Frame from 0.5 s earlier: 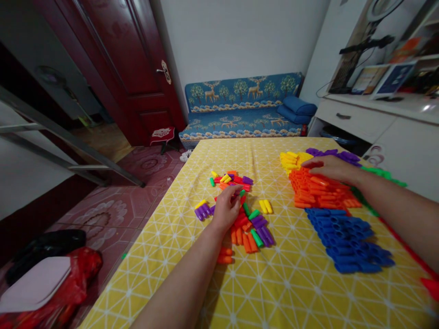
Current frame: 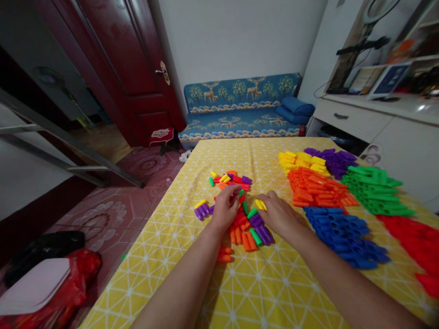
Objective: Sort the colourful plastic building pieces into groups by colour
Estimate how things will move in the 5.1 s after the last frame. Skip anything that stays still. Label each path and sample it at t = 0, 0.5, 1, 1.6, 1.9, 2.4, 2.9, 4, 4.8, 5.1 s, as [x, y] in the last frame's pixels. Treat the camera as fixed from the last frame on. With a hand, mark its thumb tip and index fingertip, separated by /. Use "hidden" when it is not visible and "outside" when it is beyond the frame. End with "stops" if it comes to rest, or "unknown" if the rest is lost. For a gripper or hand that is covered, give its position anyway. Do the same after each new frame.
yellow building piece: [261, 205] [255, 199] [302, 149] hidden hidden hidden hidden hidden hidden hidden
left hand: [237, 198]/[244, 187] [237, 198]/[244, 188] [237, 197]/[244, 188] [239, 197]/[245, 189] [236, 195]/[244, 189] [197, 178]/[199, 174] [235, 180]/[231, 165] [246, 201]/[250, 201] [243, 198]/[243, 192] [225, 186]/[220, 182]
right hand: [261, 211]/[256, 200] [257, 205]/[255, 190] [301, 154]/[302, 147] [293, 148]/[293, 145] [250, 188]/[250, 183] [263, 186]/[253, 188] [266, 186]/[256, 184] [262, 188]/[251, 188] [253, 190]/[253, 182] [260, 191]/[256, 192]

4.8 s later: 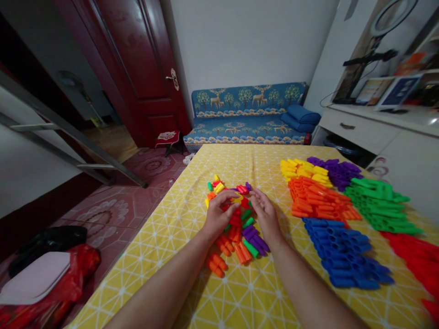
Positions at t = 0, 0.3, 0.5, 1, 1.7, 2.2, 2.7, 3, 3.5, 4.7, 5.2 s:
heap of mixed-colour building pieces: [236, 223] [234, 220] [234, 220] [232, 213] [233, 222] [231, 215] [219, 210] [221, 208] [219, 211] [221, 216] [221, 216]
bunch of yellow building pieces: hidden hidden hidden hidden hidden hidden hidden hidden [217, 184] [214, 172] [215, 172]
left hand: [240, 204]/[240, 198] [223, 191]/[218, 187] [225, 193]/[221, 188] [256, 238]/[266, 231] [228, 197]/[236, 193] [267, 280]/[275, 250] [236, 221]/[236, 221] [232, 204]/[234, 189] [223, 204]/[223, 201] [217, 174]/[215, 170] [217, 175]/[220, 172]
right hand: [251, 197]/[251, 188] [257, 198]/[254, 199] [250, 200]/[246, 201] [267, 193]/[256, 195] [260, 196]/[257, 192] [268, 193]/[265, 191] [264, 193]/[259, 194] [258, 195]/[255, 191] [239, 199]/[232, 191] [237, 208]/[235, 196] [237, 208]/[235, 197]

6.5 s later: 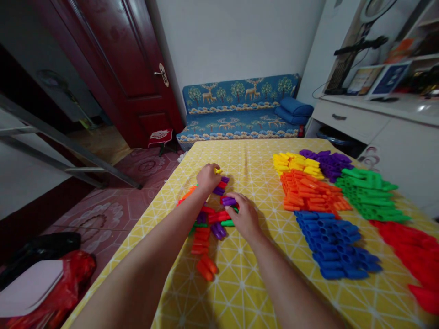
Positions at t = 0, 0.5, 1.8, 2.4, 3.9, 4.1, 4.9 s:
bunch of yellow building pieces: [217, 171] [220, 170] [234, 195] [236, 194] hidden [327, 165] hidden
left hand: [217, 175]/[219, 169] [226, 170]/[225, 169] [237, 199]/[239, 189] [232, 192]/[235, 191] [231, 191]/[235, 196] stops
right hand: [229, 206]/[225, 195] [232, 203]/[235, 187] [236, 196]/[236, 191] [236, 196]/[236, 193] unknown

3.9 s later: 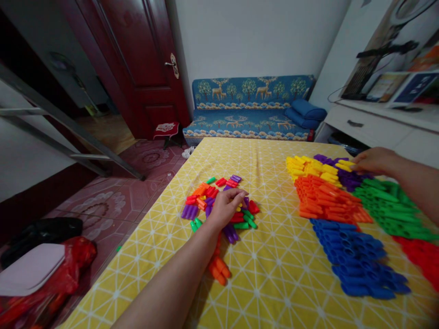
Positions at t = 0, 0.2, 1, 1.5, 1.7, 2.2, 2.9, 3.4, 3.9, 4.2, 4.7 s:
yellow building piece: [239, 207] [239, 207] [239, 207] [239, 198] [242, 206] [311, 173] hidden hidden hidden hidden hidden
left hand: [247, 193]/[250, 198] [247, 193]/[249, 197] [246, 193]/[249, 198] [233, 184]/[244, 185] [239, 188]/[249, 186] [244, 190]/[254, 191] [233, 185]/[239, 187] [238, 205]/[242, 193] [241, 208]/[241, 202] [244, 202]/[245, 202] [249, 204]/[250, 204]

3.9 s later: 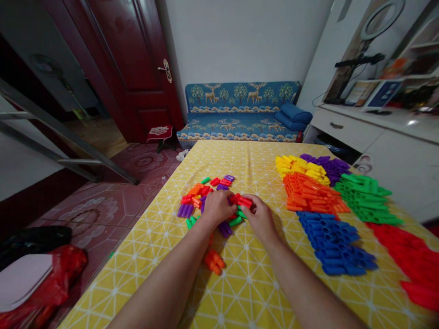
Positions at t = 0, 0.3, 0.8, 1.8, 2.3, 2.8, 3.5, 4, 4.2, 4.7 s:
bunch of green building pieces: [239, 217] [239, 217] [239, 217] [239, 217] [239, 217] [239, 217] [255, 202] [253, 210] [254, 237] [262, 233]
left hand: [234, 204]/[234, 199] [237, 198]/[238, 198] [241, 200]/[243, 200] [232, 195]/[236, 193] [232, 195]/[235, 193] [233, 193]/[236, 192] [240, 198]/[241, 198] [242, 208]/[245, 204] stops

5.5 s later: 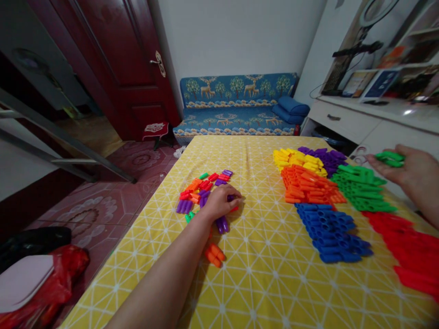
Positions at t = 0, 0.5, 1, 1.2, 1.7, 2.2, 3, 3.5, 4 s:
heap of mixed-colour building pieces: [204, 201] [204, 201] [204, 201] [204, 201] [208, 206] [217, 218] stops
bunch of green building pieces: [390, 159] [347, 167] hidden hidden hidden hidden hidden hidden hidden
bunch of red building pieces: hidden hidden [228, 209] [228, 209] [228, 209] [236, 212] [238, 201] [234, 208] [240, 201]
left hand: [240, 200]/[243, 198] [241, 200]/[243, 198] [227, 180]/[233, 181] [218, 173]/[231, 173] [206, 180]/[208, 177] [208, 177]/[213, 187] [234, 201]/[236, 199] [229, 196]/[232, 197] [230, 198]/[235, 196]

